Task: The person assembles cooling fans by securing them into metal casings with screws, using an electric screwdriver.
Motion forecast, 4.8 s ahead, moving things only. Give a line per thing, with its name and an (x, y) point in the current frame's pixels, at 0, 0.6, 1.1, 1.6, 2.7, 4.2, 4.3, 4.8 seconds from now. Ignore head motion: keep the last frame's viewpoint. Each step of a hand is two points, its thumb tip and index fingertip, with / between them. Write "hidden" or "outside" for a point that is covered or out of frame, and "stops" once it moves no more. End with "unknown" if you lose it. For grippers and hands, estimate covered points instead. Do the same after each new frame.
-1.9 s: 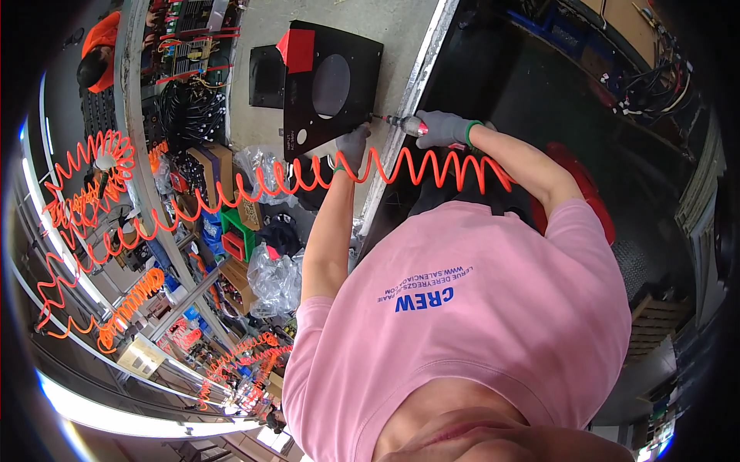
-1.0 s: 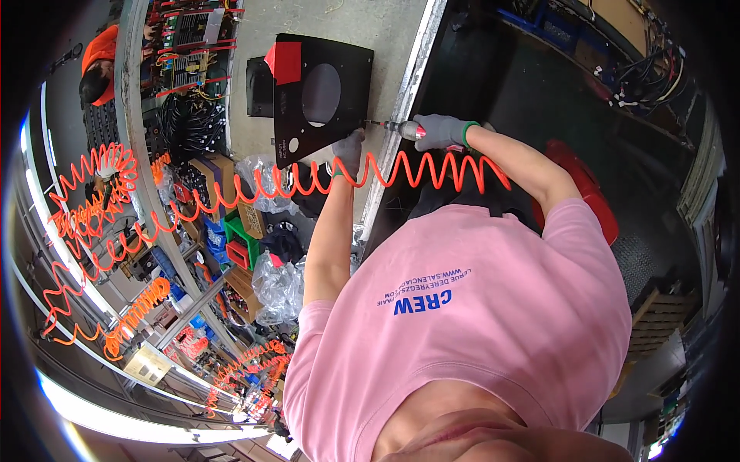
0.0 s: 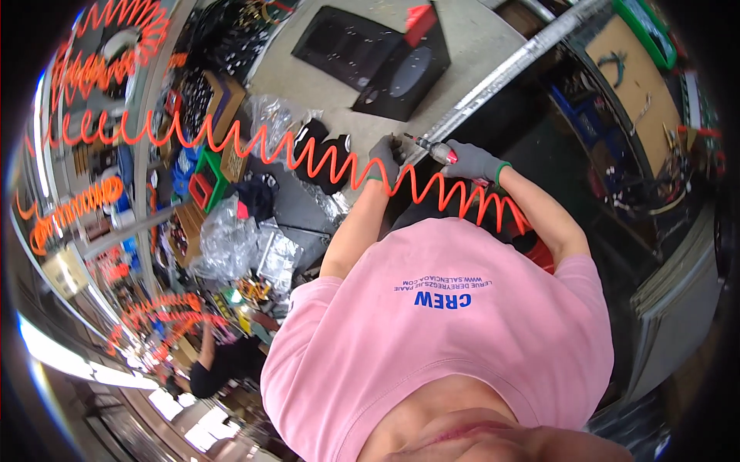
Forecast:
black metal casing with red corner: (379, 64) (379, 64) (378, 46) (527, 132) (510, 414) (442, 410) stops
red and silver power screwdriver with coiled hose: (444, 152) (353, 126) (353, 126) (353, 126) (353, 126) hidden hidden hidden
left hand: (388, 136)/(394, 139) (306, 224)/(311, 219) (371, 140)/(374, 141) (410, 153)/(408, 157) (508, 211)/(511, 208) (525, 324)/(523, 320) (519, 336)/(515, 333) (515, 328)/(515, 326)
right hand: (444, 174)/(449, 152) (391, 132)/(392, 121) (358, 65)/(376, 49) (549, 260)/(555, 242) (496, 458)/(506, 449) (436, 443)/(436, 436) (434, 444)/(435, 436) (435, 436)/(438, 433)

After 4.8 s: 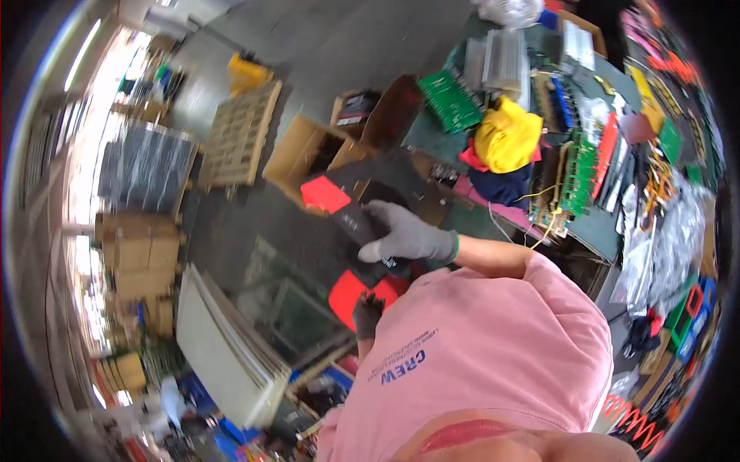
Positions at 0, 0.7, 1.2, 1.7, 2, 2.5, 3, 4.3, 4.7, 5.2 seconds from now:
black metal casing with red corner: (372, 214) (367, 223) (364, 213) (348, 200) (338, 180) (287, 151) (277, 128) (323, 76) (329, 87) (353, 101)
flat black metal panel: hidden (390, 144) (390, 144) hidden hidden hidden hidden (378, 155) (340, 164) (298, 184)
left hand: (368, 296)/(368, 292) (358, 306)/(360, 302) (367, 306)/(364, 295) (356, 272)/(364, 273) (345, 268)/(354, 265) (316, 258)/(322, 257) (327, 222)/(330, 222) (372, 169)/(378, 172) (348, 207)/(351, 208) (320, 254)/(326, 256)
right hand: (365, 259)/(358, 224) (354, 265)/(347, 231) (350, 249)/(349, 223) (322, 219)/(330, 215) (308, 188)/(316, 192) (276, 129)/(278, 136) (295, 87)/(294, 95) (362, 14)/(349, 27) (347, 20)/(336, 36) (360, 61)/(356, 66)

